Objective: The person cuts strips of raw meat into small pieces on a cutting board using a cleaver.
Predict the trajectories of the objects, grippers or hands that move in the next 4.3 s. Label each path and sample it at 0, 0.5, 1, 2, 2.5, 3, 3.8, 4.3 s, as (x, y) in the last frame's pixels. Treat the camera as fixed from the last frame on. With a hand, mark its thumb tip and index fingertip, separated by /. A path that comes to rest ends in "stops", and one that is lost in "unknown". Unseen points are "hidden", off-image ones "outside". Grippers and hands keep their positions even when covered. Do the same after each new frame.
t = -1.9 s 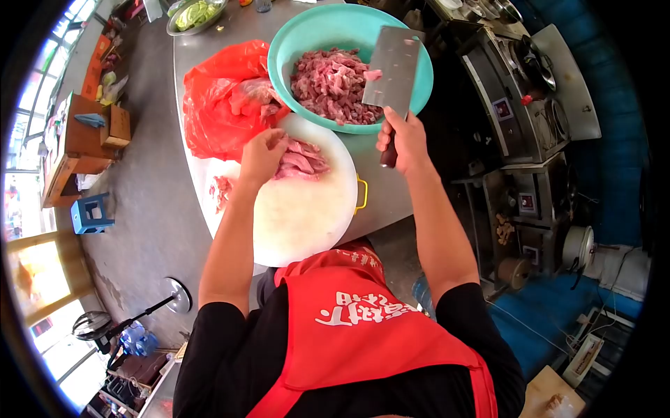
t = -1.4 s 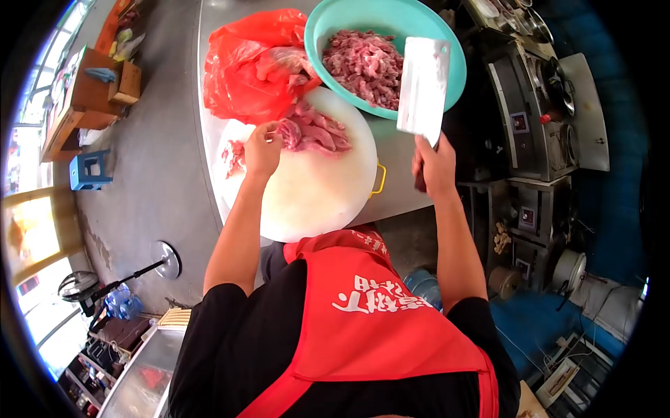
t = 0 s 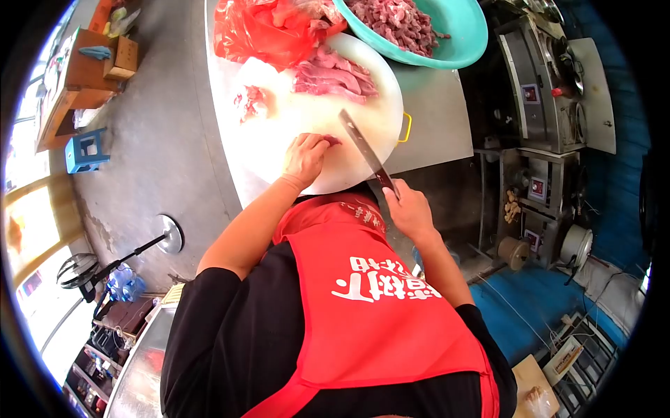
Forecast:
steel cleaver with dark handle: (366, 152) (344, 153) (359, 164) (340, 155) (349, 158) (331, 148) (326, 159) (368, 179)
short strip of raw meat: (328, 140) (327, 139) (326, 140) (321, 139) (317, 143) (315, 140) (307, 138) hidden
left hand: (323, 150)/(331, 144) (320, 151)/(331, 141) (318, 153)/(325, 143) (317, 150)/(323, 143) (309, 149)/(312, 144) (309, 150)/(315, 145) (308, 160)/(313, 153) (306, 152)/(309, 150)
right hand: (386, 191)/(391, 189) (370, 183)/(374, 178) (383, 195)/(386, 188) (360, 180)/(365, 177) (377, 195)/(382, 192) (357, 177)/(364, 176) (350, 186)/(357, 184) (397, 210)/(402, 209)

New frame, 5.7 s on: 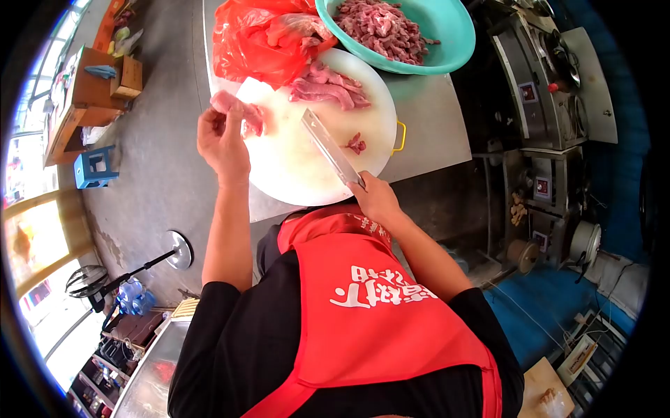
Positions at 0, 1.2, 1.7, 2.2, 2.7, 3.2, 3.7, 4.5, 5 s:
steel cleaver with dark handle: (333, 150) (346, 158) (366, 169) (372, 178) (348, 165) (360, 167) (364, 183) (359, 181) (322, 164)
long strip of raw red meat: (234, 108) (299, 156) (298, 157) (295, 157) (294, 157) (289, 156) (281, 156) stops
left hand: (232, 104)/(228, 106) (334, 166)/(341, 154) (330, 166)/(337, 157) (328, 163)/(334, 155) (327, 165)/(332, 156) (321, 166)/(325, 159) (316, 164)/(319, 157) (306, 164)/(310, 158) (306, 167)/(312, 160)
right hand: (353, 183)/(359, 182) (376, 186)/(381, 183) (396, 201)/(401, 198) (402, 208)/(407, 205) (371, 189)/(377, 186) (391, 203)/(397, 200) (391, 210)/(398, 211) (385, 210)/(391, 207) (342, 186)/(349, 183)

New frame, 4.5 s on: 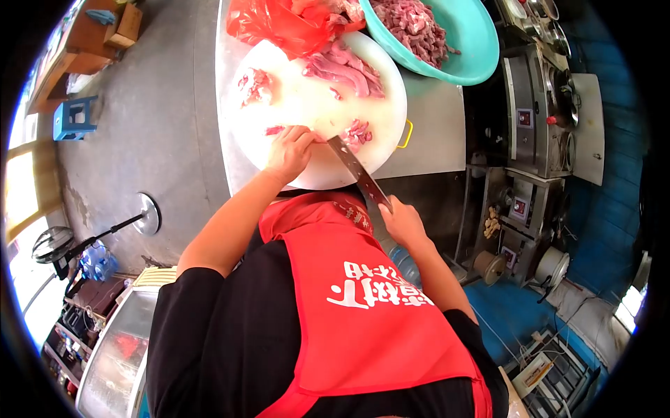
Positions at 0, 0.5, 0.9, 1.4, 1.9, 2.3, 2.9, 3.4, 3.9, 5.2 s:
steel cleaver with dark handle: (359, 171) (328, 147) (348, 158) (327, 151) (322, 154) (340, 166) (308, 145) (308, 153) (331, 168) (297, 154)
long strip of raw red meat: (281, 131) (284, 131) (291, 133) (303, 134) (300, 136) (293, 136) (293, 133) (286, 134) (275, 133) (269, 135)
left hand: (309, 144)/(315, 139) (308, 148)/(316, 141) (301, 146)/(305, 141) (298, 143)/(305, 140) (293, 144)/(299, 138) (287, 141)/(291, 135) (285, 142)/(289, 138) (275, 140)/(280, 134) (266, 140)/(268, 132) (263, 146)/(268, 141)
right hand: (381, 205)/(386, 203) (345, 175)/(351, 172) (373, 200)/(378, 198) (350, 185)/(356, 184) (346, 186)/(353, 186) (365, 197)/(371, 195) (328, 170)/(334, 166) (335, 185)/(343, 184) (359, 200)/(365, 197) (326, 179)/(334, 178)

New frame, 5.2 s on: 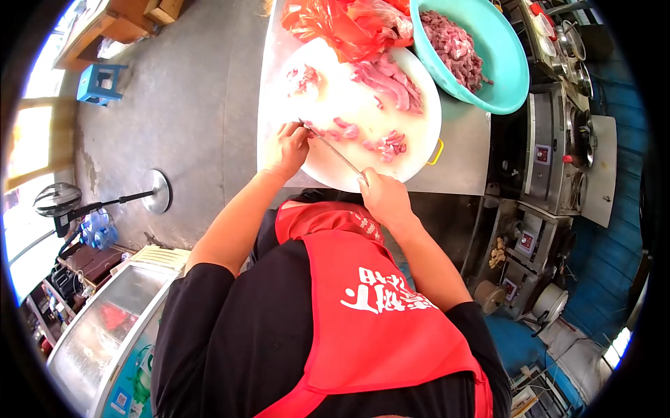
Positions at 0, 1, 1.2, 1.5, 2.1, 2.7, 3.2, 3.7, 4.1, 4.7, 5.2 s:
steel cleaver with dark handle: (337, 153) (415, 173) (408, 180) (417, 178) (417, 169) (495, 114) (473, 152) (452, 160) (445, 172) (437, 177) (438, 176)
small heap of cut meat pieces: (389, 145) (389, 144) (387, 145) (387, 145) (392, 146) (483, 56) hidden hidden hidden hidden hidden
long strip of raw pink meat: hidden (385, 86) (385, 86) (385, 86) (385, 86) (385, 86) (385, 86) (385, 86) (402, 88) (405, 94) (389, 74)
left hand: (303, 140)/(309, 135) (379, 143)/(388, 132) (382, 121)/(384, 116) (374, 125)/(377, 123) (376, 164)/(382, 128) (486, 59)/(487, 35) (386, 66)/(388, 59) (379, 83)/(378, 73) (406, 78)/(398, 74) (402, 97)/(411, 94) (414, 68)/(409, 62)
right hand: (362, 181)/(368, 181) (420, 212)/(421, 215) (419, 220)/(420, 221) (427, 216)/(428, 218) (414, 197)/(412, 206) (476, 146)/(471, 155) (458, 182)/(455, 188) (439, 196)/(435, 201) (429, 206)/(426, 210) (420, 212)/(417, 216) (423, 211)/(419, 216)

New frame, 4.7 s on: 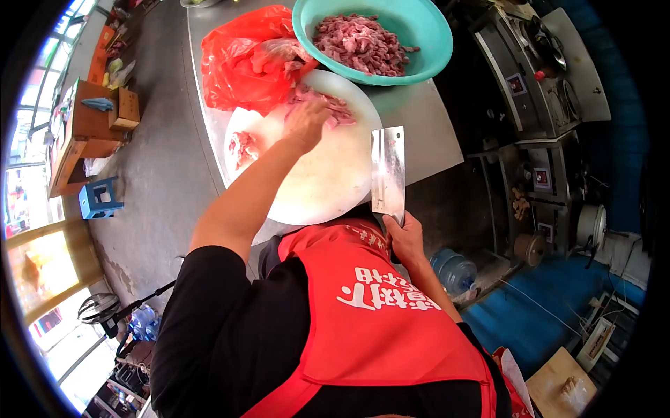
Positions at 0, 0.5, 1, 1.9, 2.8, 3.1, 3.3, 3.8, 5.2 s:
steel cleaver with dark handle: (388, 176) (389, 174) (389, 175) (366, 168) (339, 166) (374, 181) (382, 176) (333, 167) (318, 171)
long strip of raw pink meat: (331, 113) (302, 107) (335, 121) (295, 173) (296, 174) (297, 174) (296, 174) (292, 175) (282, 177)
left hand: (325, 119)/(331, 111) (313, 92)/(309, 88) (320, 119)/(316, 116) (325, 176)/(330, 165) (328, 172)/(333, 163) (328, 174)/(331, 165) (322, 176)/(324, 168) (325, 176)/(329, 165) (310, 179)/(312, 173)
right hand: (386, 215)/(386, 220) (388, 213)/(388, 219) (386, 213)/(387, 219) (391, 200)/(403, 201) (374, 186)/(380, 183) (410, 198)/(415, 196) (416, 199)/(421, 198) (371, 184)/(376, 182) (353, 188)/(359, 185)

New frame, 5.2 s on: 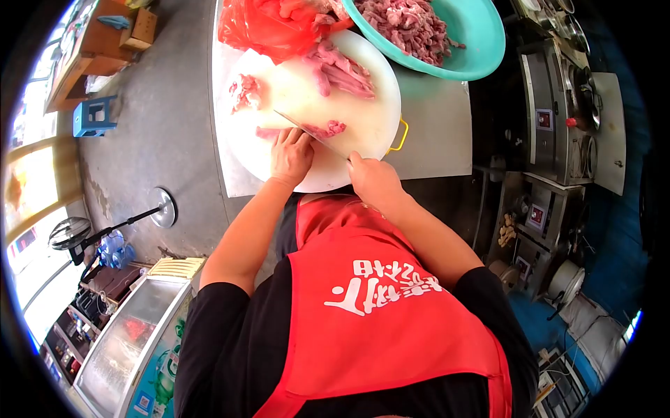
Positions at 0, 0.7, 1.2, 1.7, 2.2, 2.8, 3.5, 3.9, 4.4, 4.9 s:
steel cleaver with dark handle: (318, 139) (313, 143) (341, 152) (343, 166) (292, 138) (295, 147) (295, 150) (295, 147) (284, 147) (325, 165)
long strip of raw pink meat: (278, 134) (274, 133) (291, 137) (286, 136) (284, 134) (278, 137) (272, 137) (268, 136) (262, 136) hidden
left hand: (308, 145)/(311, 139) (298, 146)/(302, 139) (286, 145)/(289, 139) (281, 142)/(281, 134) (279, 144)/(282, 135) (271, 144)/(272, 136) (263, 146)/(266, 138) (262, 143)/(264, 136) (259, 144)/(259, 137) (258, 143)/(257, 137)
right hand: (350, 168)/(357, 167) (345, 173)/(353, 170) (373, 190)/(379, 186) (375, 197)/(380, 192) (323, 165)/(329, 161) (327, 177)/(334, 172) (330, 181)/(337, 174) (326, 176)/(333, 170) (316, 176)/(323, 170) (360, 194)/(367, 190)

